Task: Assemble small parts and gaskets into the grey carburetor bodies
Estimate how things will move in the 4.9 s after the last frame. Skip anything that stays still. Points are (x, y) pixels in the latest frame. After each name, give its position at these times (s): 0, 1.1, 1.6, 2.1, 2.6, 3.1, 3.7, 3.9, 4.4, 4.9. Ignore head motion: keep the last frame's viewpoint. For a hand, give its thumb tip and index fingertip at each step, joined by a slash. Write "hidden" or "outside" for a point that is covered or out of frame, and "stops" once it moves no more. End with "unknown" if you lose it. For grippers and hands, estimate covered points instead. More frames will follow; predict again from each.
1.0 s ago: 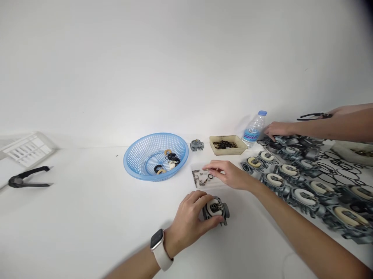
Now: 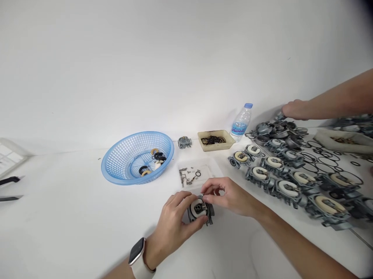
left hand: (204, 216)/(201, 200) (204, 215)/(201, 199) (204, 214)/(200, 200) (204, 220)/(202, 199) (205, 220)/(202, 199) (204, 217)/(202, 200) (204, 217)/(201, 200) (203, 218)/(202, 200) (204, 223)/(201, 200) (161, 176)/(173, 189)
right hand: (203, 198)/(202, 197) (210, 210)/(202, 198) (208, 209)/(204, 205) (210, 207)/(206, 204) (212, 209)/(209, 206) (210, 210)/(207, 205) (210, 212)/(209, 209) (212, 213)/(206, 204) (212, 213)/(206, 207) (213, 212)/(206, 209)

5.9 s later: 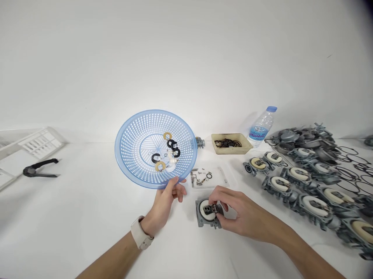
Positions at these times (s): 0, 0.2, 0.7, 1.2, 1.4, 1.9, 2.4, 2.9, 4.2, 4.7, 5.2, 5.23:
blue plastic basket: (156, 148) (152, 144) (153, 147) (108, 147) (90, 150) (119, 146) (149, 147) (155, 150) (89, 150) (86, 153) (80, 156) (80, 157)
left hand: (178, 176)/(184, 182) (177, 176)/(184, 181) (176, 175)/(184, 181) (147, 160)/(151, 161) (137, 159)/(142, 159) (148, 161)/(153, 163) (165, 167)/(166, 172) (166, 168)/(169, 173) (126, 155)/(128, 157) (121, 154)/(125, 156) stops
right hand: (222, 214)/(213, 210) (222, 214)/(212, 211) (223, 214)/(211, 212) (222, 214)/(212, 212) (222, 213)/(212, 212) (222, 213)/(212, 211) (221, 213)/(210, 212) (222, 214)/(211, 212) (160, 161)/(159, 157) (158, 161)/(159, 157) (201, 168)/(196, 170) (202, 167)/(197, 169)

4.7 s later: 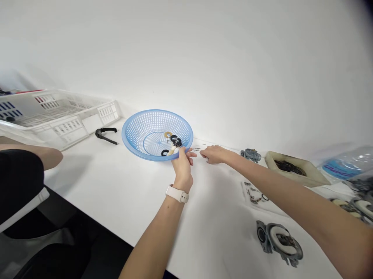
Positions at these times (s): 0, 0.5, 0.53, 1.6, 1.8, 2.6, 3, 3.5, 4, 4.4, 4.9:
blue plastic basket: (157, 135) (154, 137) (153, 137) (143, 138) (143, 139) (138, 139) (142, 140) (149, 143) (147, 143) (150, 144) (144, 145)
left hand: (186, 145)/(186, 148) (185, 146)/(185, 148) (185, 146)/(185, 148) (176, 141)/(181, 145) (176, 141)/(181, 145) (177, 143)/(178, 146) (179, 144)/(179, 146) (179, 146)/(182, 148) (180, 145)/(184, 148) (181, 146)/(184, 149) (173, 143)/(178, 146)
right hand: (205, 161)/(205, 157) (269, 189)/(260, 188) (270, 188)/(261, 187) (194, 150)/(194, 147) (194, 151)/(194, 147) (227, 163)/(224, 161) (258, 174)/(252, 174) (198, 156)/(200, 153) (215, 162)/(214, 158) (250, 171)/(245, 170) (186, 158)/(185, 154)

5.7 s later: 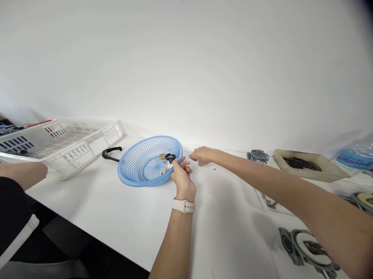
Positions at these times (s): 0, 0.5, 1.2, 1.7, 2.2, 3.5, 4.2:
blue plastic basket: (150, 160) (157, 156) (161, 153) (163, 153) (162, 153) (159, 154) (163, 155)
left hand: (178, 156)/(183, 157) (188, 156)/(192, 158) (192, 157)/(198, 158) (194, 157)/(199, 159) (195, 158)/(201, 159) (190, 157)/(196, 157) (194, 158)/(200, 159)
right hand: (197, 165)/(195, 161) (277, 184)/(266, 184) (196, 161)/(195, 158) (196, 161)/(195, 157) (257, 174)/(251, 174) (191, 158)/(191, 154) (245, 158)/(239, 157)

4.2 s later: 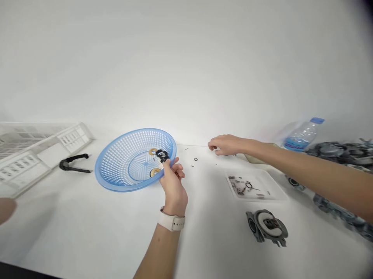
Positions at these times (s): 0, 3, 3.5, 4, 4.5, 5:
blue plastic basket: (136, 160) (171, 156) stops
bare grey carburetor body: hidden hidden (121, 173) (133, 187) (157, 194) (227, 190)
left hand: (169, 159)/(176, 159) (140, 173)/(137, 171) (131, 177)/(118, 168) (140, 192)/(130, 177) (162, 203)/(155, 183) (229, 202)/(224, 181)
right hand: (218, 153)/(213, 152) (280, 196)/(269, 188) (289, 204)/(272, 200) (277, 190)/(264, 189) (305, 262)/(271, 222) (297, 236)/(291, 229)

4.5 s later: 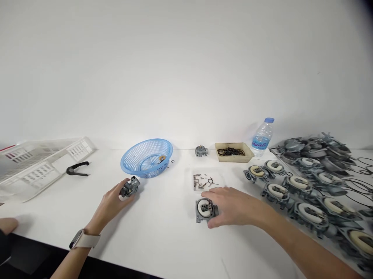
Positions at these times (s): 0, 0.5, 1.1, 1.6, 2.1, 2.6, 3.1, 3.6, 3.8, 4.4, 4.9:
grey carburetor body with white float: (206, 209) (206, 209) (252, 208) outside outside hidden hidden hidden hidden hidden hidden
bare grey carburetor body: (130, 188) (180, 182) (181, 192) (192, 215) (193, 217) (191, 206) (188, 214) (198, 220) stops
left hand: (133, 194)/(130, 180) (180, 191)/(179, 175) (181, 200)/(182, 184) (181, 219)/(194, 204) (185, 225)/(195, 202) (190, 221)/(194, 199) (185, 199)/(189, 220) (189, 239)/(193, 212) (193, 240)/(194, 216) (194, 237)/(193, 216) (194, 236)/(193, 216)
right hand: (211, 228)/(206, 205) (216, 212)/(215, 208) (262, 229)/(242, 199) outside outside (207, 232)/(196, 192) (195, 234)/(186, 198) (203, 248)/(199, 207) (196, 211)/(194, 189) (152, 170)/(154, 168) (151, 175)/(153, 173)

